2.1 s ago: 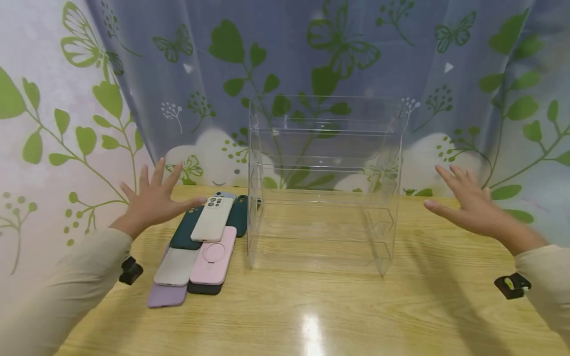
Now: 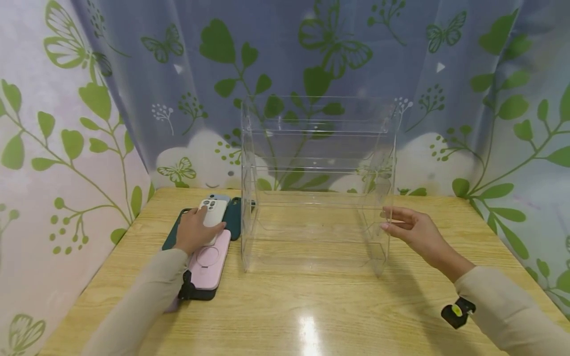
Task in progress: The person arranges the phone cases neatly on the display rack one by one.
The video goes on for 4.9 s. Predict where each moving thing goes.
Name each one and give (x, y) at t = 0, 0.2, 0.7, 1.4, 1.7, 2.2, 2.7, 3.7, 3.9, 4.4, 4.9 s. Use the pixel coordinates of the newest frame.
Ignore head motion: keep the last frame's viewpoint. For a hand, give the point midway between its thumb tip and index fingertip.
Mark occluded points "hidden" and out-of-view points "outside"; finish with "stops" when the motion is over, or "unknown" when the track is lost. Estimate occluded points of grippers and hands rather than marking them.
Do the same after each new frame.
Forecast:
cream phone case: (211, 219) (211, 219) (212, 217) (195, 198) (190, 186) (189, 160) (203, 119) (310, 65) (331, 66) (343, 76) (334, 88)
left hand: (219, 212) (218, 213) (217, 211) (200, 191) (195, 178) (193, 152) (207, 114) (307, 67) (326, 66) (339, 74) (329, 85)

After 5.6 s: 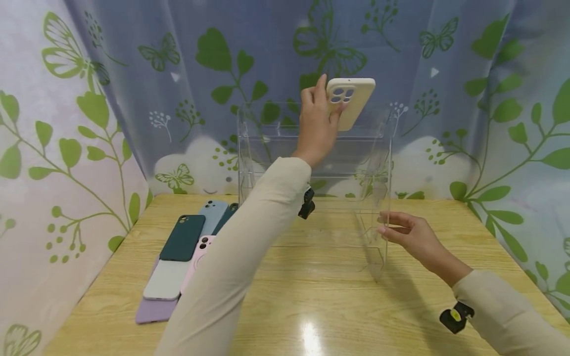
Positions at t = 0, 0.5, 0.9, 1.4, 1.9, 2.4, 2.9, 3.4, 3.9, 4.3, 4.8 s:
cream phone case: (347, 104) (343, 103) (343, 97) stops
left hand: (333, 93) (326, 106) (326, 102) (326, 100) (324, 107) (327, 112) (325, 112) (323, 113) (321, 108) (298, 98) (251, 122)

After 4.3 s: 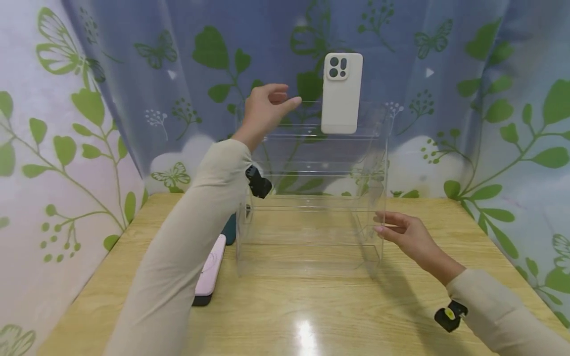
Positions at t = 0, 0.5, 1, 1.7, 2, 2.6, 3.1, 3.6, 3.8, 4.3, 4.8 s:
dark teal phone case: (180, 236) (180, 236) (180, 236) (180, 236) (182, 235) (185, 235) (178, 214) (168, 170) (170, 150) (191, 112) (229, 82)
left hand: (295, 97) (247, 121) (202, 170) (193, 217) (194, 223) (195, 224) (186, 201) (176, 156) (177, 136) (198, 99) (232, 69)

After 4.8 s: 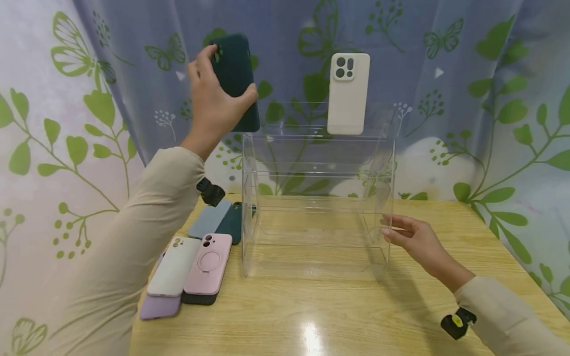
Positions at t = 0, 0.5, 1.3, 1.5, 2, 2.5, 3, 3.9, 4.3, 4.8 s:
dark teal phone case: (235, 83) (275, 70) (287, 84) (283, 86) (286, 94) stops
left hand: (238, 71) (275, 57) (295, 72) (290, 73) (291, 81) (295, 95) (295, 101) (267, 106) (229, 146) (215, 220)

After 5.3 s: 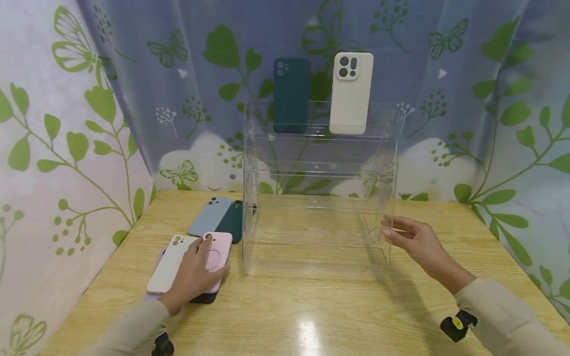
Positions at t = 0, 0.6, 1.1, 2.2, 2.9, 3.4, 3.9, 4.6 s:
pink phone case with ring: (209, 262) (210, 262) (207, 254) (201, 186) (230, 136) (263, 111) (286, 112) (291, 127)
left hand: (223, 246) (225, 246) (219, 234) (213, 168) (241, 118) (270, 92) (291, 96) (299, 110)

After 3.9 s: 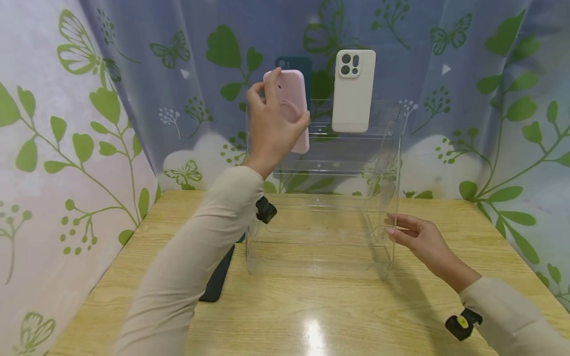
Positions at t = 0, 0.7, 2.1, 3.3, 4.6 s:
pink phone case with ring: (288, 111) (293, 126) (293, 131) stops
left hand: (293, 94) (301, 109) (298, 109) (207, 179) (199, 244)

